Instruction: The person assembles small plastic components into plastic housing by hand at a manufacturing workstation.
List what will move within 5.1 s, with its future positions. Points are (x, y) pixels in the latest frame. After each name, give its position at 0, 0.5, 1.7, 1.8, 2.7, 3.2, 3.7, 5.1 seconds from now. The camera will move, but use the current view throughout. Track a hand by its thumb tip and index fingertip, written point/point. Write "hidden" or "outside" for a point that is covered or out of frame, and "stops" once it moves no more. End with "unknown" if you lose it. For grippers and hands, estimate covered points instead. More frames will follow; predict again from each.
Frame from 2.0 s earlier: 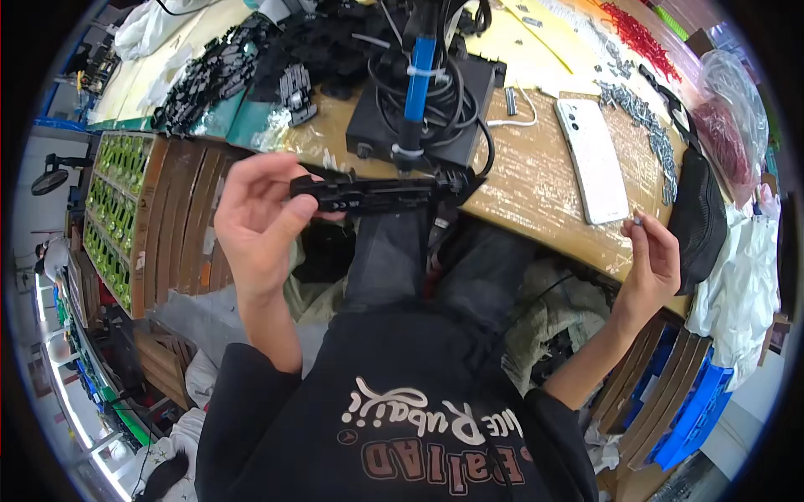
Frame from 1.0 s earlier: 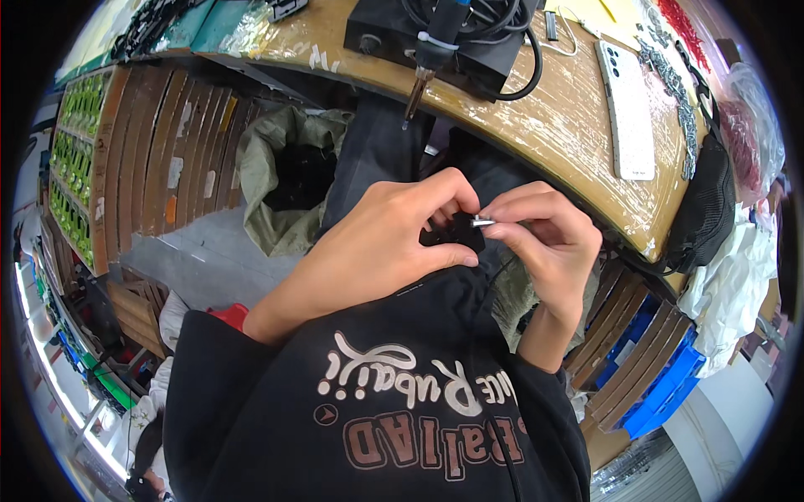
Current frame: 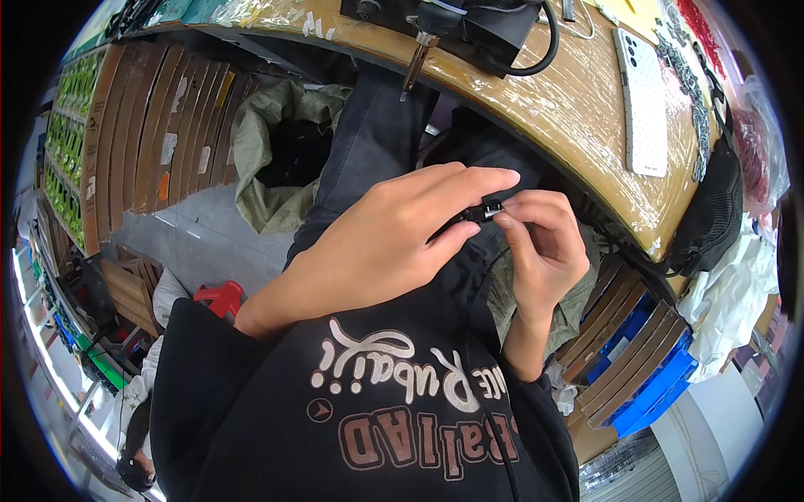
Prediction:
black plastic toy car chassis: (475, 215) hidden (397, 197) (399, 193) (402, 185) (407, 184) (405, 184) (409, 176)
left hand: (469, 232)/(510, 180) (456, 230)/(502, 187) (410, 142)/(404, 141) (410, 141)/(407, 135) (422, 135)/(414, 124) (424, 140)/(411, 126) (424, 144)/(409, 124) (427, 133)/(414, 113)
right hand: (498, 217)/(512, 211) (485, 211)/(503, 204) (414, 215)/(421, 170) (415, 210)/(425, 165) (408, 211)/(427, 160) (412, 212)/(431, 159) (416, 211)/(429, 156) (419, 201)/(431, 145)

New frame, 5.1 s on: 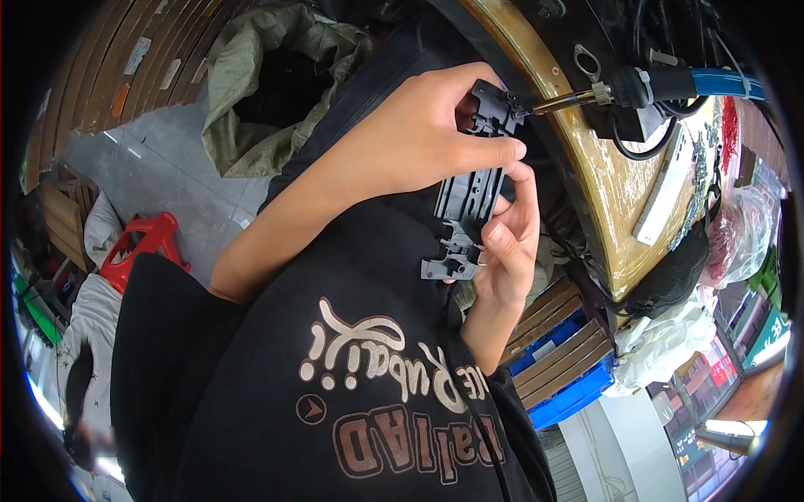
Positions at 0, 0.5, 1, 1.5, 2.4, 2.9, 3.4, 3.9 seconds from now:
black plastic toy car chassis: (472, 186) (471, 182) (502, 315) hidden hidden hidden hidden hidden
black plastic toy car chassis: hidden hidden hidden hidden hidden (199, 43) (403, 206) (453, 305)
right hand: (487, 224)/(499, 159) (482, 228)/(502, 174) (500, 317)/(510, 312) (512, 297)/(521, 295) (632, 207)/(660, 197) (688, 150)/(689, 145) (679, 152)/(686, 152) (663, 202)/(665, 208)

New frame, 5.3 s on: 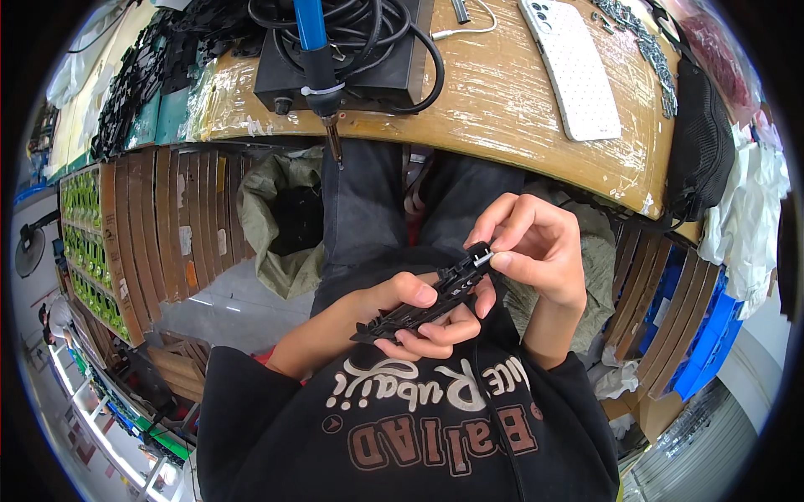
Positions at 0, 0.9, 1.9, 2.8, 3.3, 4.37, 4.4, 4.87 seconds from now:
black plastic toy car chassis: (425, 299) (385, 303) (373, 234) (367, 225) (366, 224) (455, 237) (483, 239) hidden
small silver plastic insert: (482, 259) (427, 264) hidden hidden hidden hidden hidden hidden
left hand: (430, 294)/(482, 314) (383, 292)/(428, 281) (374, 207)/(361, 192) (368, 198)/(355, 182) (369, 195)/(357, 179) (381, 221)/(375, 186) (372, 220)/(368, 184) (196, 73)/(182, 49)
right hand: (495, 259)/(504, 252) (433, 265)/(437, 256) (399, 260)/(394, 221) (389, 248)/(385, 212) (389, 248)/(385, 211) (483, 258)/(481, 230) (504, 260)/(501, 233) (578, 298)/(587, 287)

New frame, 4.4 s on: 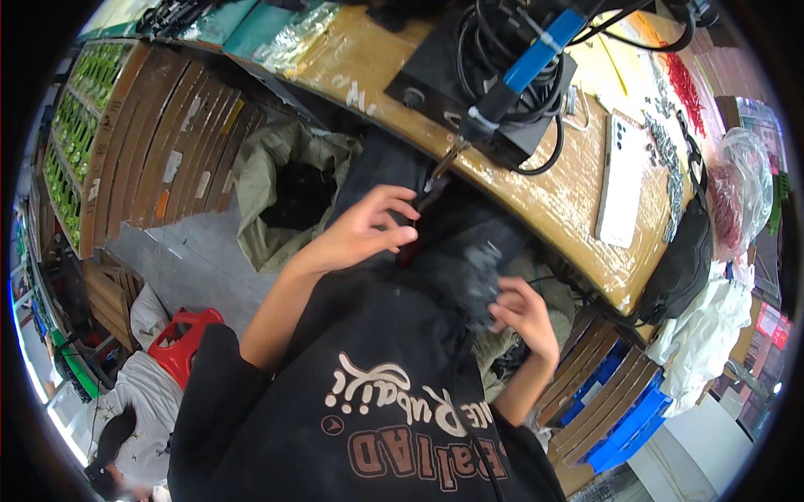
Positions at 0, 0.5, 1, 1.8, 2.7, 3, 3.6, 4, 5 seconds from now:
black plastic toy car chassis: hidden hidden outside outside (380, 364) (391, 371) (387, 362) (390, 343) (384, 304)
small silver plastic insert: hidden hidden hidden hidden (489, 353) (451, 361) (444, 349) (446, 332) (431, 294)
left hand: (410, 236)/(412, 199) outside outside unknown
right hand: (494, 310)/(498, 286) (525, 360)/(535, 353) (638, 286)/(647, 273) (661, 233)/(662, 225) (491, 359)/(499, 350) (456, 370)/(462, 362) (448, 354)/(459, 351) (452, 340)/(460, 333) (440, 295)/(448, 286)

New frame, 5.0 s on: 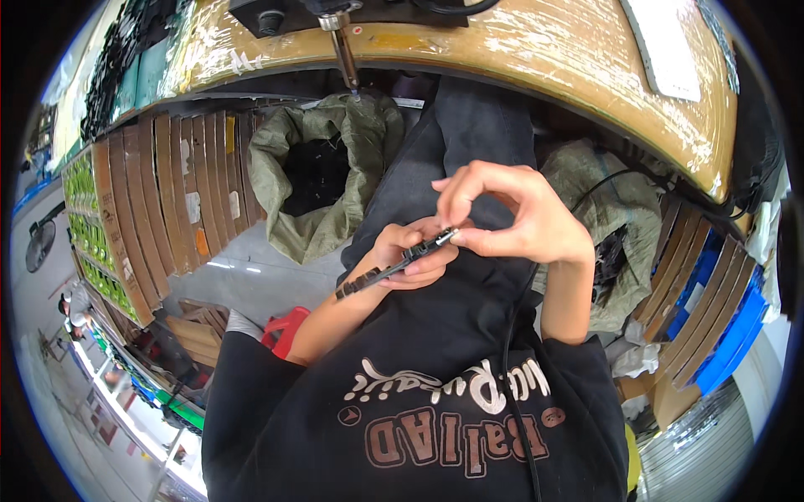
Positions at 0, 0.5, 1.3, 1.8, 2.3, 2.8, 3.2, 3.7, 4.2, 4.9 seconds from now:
black plastic toy car chassis: (397, 265) (374, 212) (342, 207) (368, 198) (382, 188) (382, 184) (378, 178) (377, 180) (382, 191) (622, 264)
left hand: (407, 229)/(457, 243) (363, 163)/(361, 145) (320, 146)/(339, 131) (353, 148)/(342, 130) (375, 137)/(364, 116) (374, 135)/(363, 111) (370, 125)/(361, 106) (366, 123)/(357, 105) (373, 139)/(363, 117) (312, 148)/(323, 137)
right hand: (461, 234)/(465, 219) (450, 156)/(466, 162) (459, 138)/(460, 137) (424, 172)/(409, 140) (417, 223)/(406, 179) (419, 225)/(410, 174) (412, 212)/(404, 167) (412, 218)/(406, 167) (415, 228)/(409, 180) (616, 281)/(628, 268)

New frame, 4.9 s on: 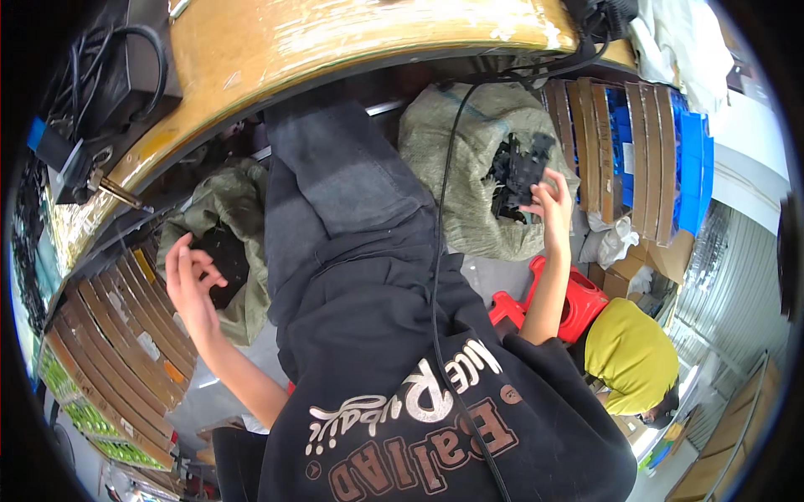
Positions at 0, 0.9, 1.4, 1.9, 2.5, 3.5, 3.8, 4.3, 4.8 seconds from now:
black plastic toy car chassis: hidden hidden hidden hidden hidden (297, 237) (299, 229) (310, 238) (322, 266)
small silver plastic insert: hidden hidden hidden hidden hidden (335, 217) (341, 218) (356, 196) (334, 233)
right hand: (531, 190)/(537, 171) outside outside outside outside (340, 227)/(340, 211) (347, 221)/(348, 205) (359, 207)/(366, 185) (340, 237)/(337, 218)

